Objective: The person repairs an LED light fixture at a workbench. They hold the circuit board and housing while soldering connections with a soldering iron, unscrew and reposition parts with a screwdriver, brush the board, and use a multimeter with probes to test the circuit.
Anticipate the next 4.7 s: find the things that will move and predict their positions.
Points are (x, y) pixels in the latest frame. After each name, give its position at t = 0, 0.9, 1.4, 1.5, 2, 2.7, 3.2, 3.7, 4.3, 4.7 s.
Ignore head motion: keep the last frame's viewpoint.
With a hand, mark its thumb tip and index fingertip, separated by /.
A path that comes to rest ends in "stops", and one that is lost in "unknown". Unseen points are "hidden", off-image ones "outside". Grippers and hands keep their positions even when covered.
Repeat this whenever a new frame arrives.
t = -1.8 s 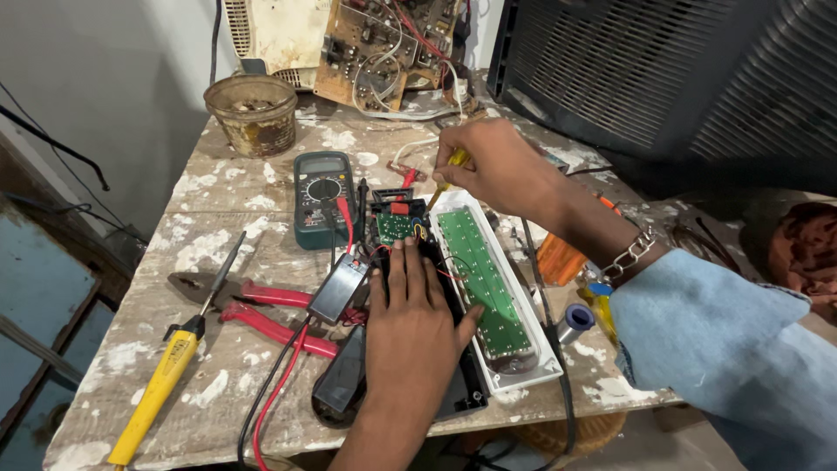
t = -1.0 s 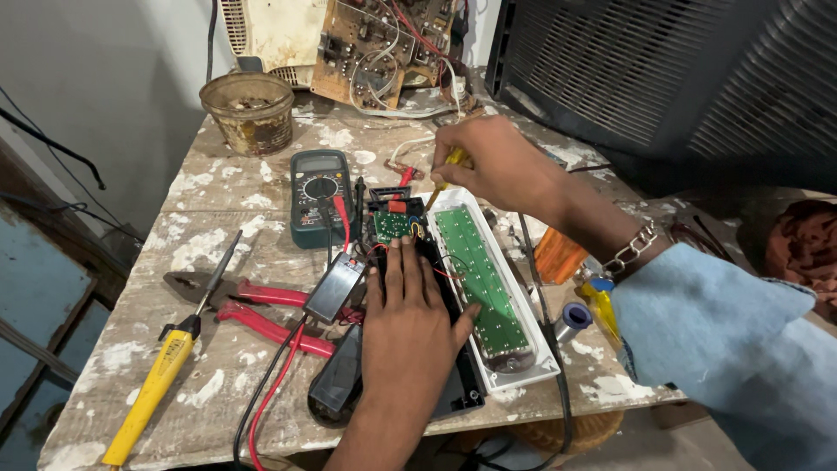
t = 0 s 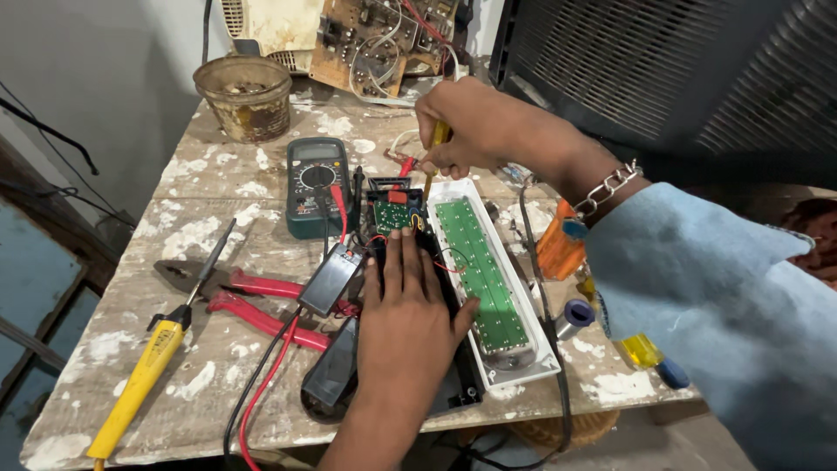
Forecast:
small yellow screwdriver: (435, 149) (433, 157) (446, 157) (442, 155) (439, 157) (424, 184) (430, 169) (447, 153) (449, 181) (447, 182)
right hand: (430, 159)/(440, 141) (436, 160)/(435, 163) (441, 166)/(454, 170) (444, 165)/(446, 164) (453, 163)/(434, 166) (423, 176)/(437, 167) (447, 174)/(437, 183) (453, 163)/(437, 137) (447, 176)/(441, 169) (445, 177)/(442, 168)

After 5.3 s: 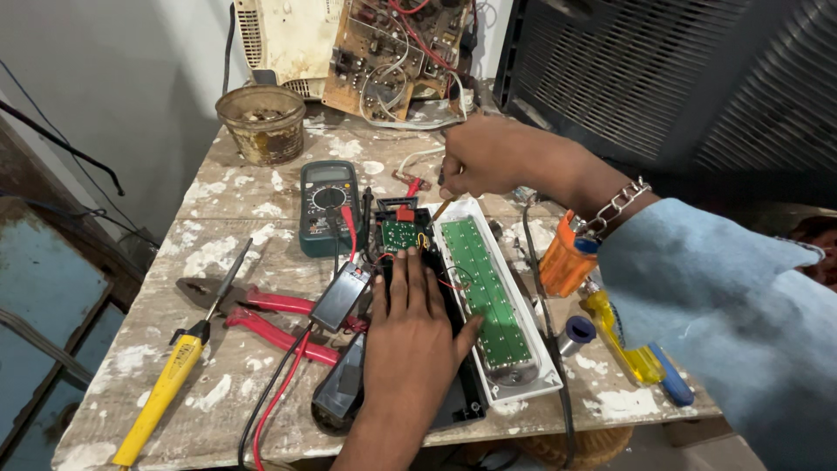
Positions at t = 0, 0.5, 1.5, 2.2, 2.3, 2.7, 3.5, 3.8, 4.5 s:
small yellow screwdriver: (449, 200) (442, 203) (429, 193) (432, 210) (432, 210) (431, 210) (429, 216) stops
right hand: (452, 187)/(447, 185) (439, 194)/(466, 187) (443, 204)/(424, 199) (445, 214)/(444, 192) (448, 211)/(444, 197) (444, 206)/(434, 182) (424, 184)/(432, 182) (417, 184)/(425, 181) (425, 185)/(428, 182)

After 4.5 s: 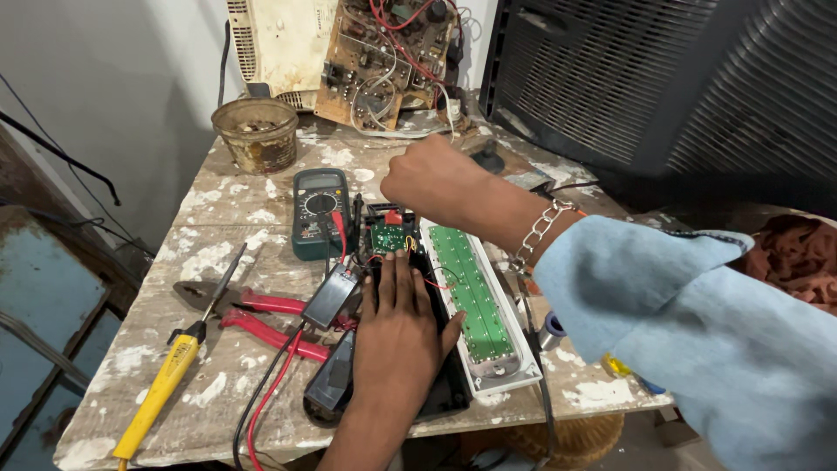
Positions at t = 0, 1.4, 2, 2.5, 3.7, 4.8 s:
small yellow screwdriver: (416, 220) (417, 221) (418, 215) (419, 212) (407, 206) (397, 234)
right hand: (415, 191)/(418, 188) (409, 188)/(410, 191) (415, 188)/(415, 185) (407, 193)/(410, 189) (413, 232)/(428, 206) (426, 224)/(429, 222)

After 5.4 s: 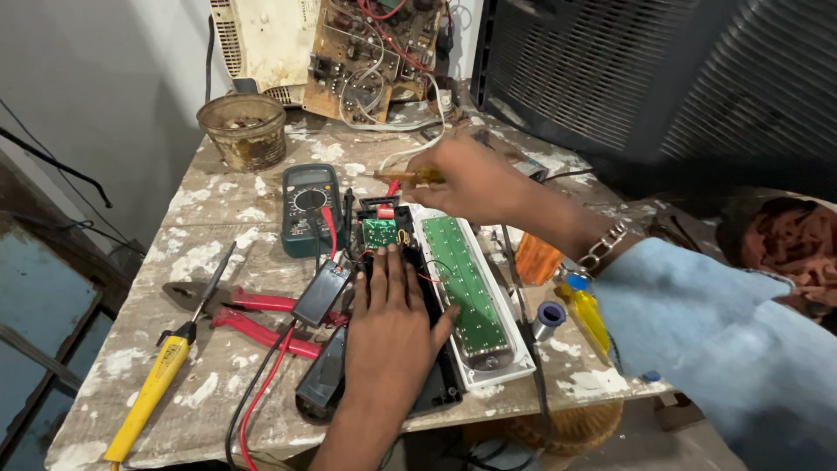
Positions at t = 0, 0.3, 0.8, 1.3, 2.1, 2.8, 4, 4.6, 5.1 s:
small yellow screwdriver: (416, 177) (447, 164) (592, 193) (650, 271) (630, 306) (538, 266) (468, 206) (463, 202) (455, 203)
left hand: (455, 308)/(401, 262) (449, 306)/(399, 263) (429, 300)/(387, 260) (403, 294)/(365, 251) (405, 297)/(368, 253) (425, 299)/(381, 256) (469, 315)/(411, 263) stops
right hand: (411, 199)/(414, 188) (418, 201)/(424, 202) (550, 227)/(536, 229) (624, 289)/(619, 280) (623, 331)/(619, 315) (534, 290)/(506, 240) (452, 219)/(460, 212) (447, 216)/(450, 204) (451, 216)/(456, 207)

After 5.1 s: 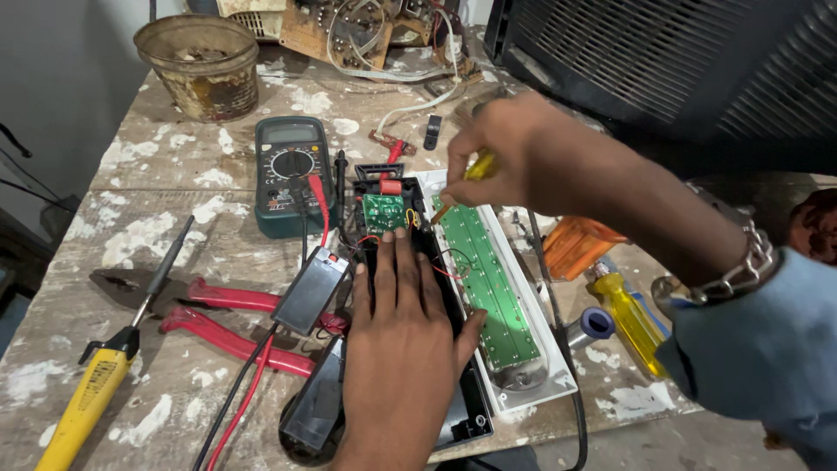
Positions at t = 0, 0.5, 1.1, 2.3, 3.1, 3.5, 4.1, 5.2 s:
small yellow screwdriver: (468, 179) (447, 174) (442, 182) (424, 211) hidden hidden hidden hidden
right hand: (463, 195)/(468, 185) (446, 181)/(460, 179) (452, 202)/(421, 199) (410, 190)/(426, 173) (422, 199)/(431, 193) (427, 204)/(431, 199) (434, 210)/(445, 208) (427, 198)/(423, 194)

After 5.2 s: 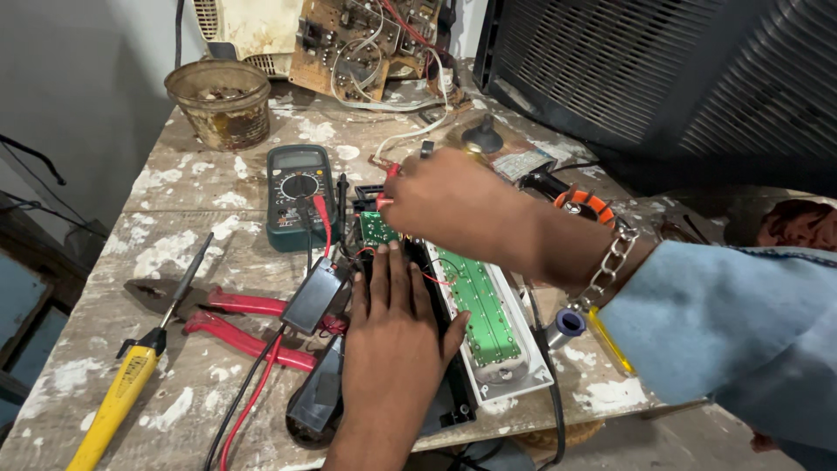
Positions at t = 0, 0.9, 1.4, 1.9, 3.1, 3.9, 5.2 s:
small yellow screwdriver: hidden (404, 221) (404, 237) (410, 226) hidden (597, 271) (690, 346)
left hand: (466, 311)/(406, 262) (464, 313)/(409, 258) (463, 315)/(402, 266) (459, 313)/(403, 261) (453, 312)/(398, 263) (508, 312)/(494, 271) (602, 374)/(603, 341)
right hand: (421, 213)/(418, 210) (420, 232)/(424, 211) (424, 239)/(423, 230) (417, 237)/(426, 222) (411, 231)/(420, 218) (546, 298)/(533, 280) (655, 350)/(646, 327)

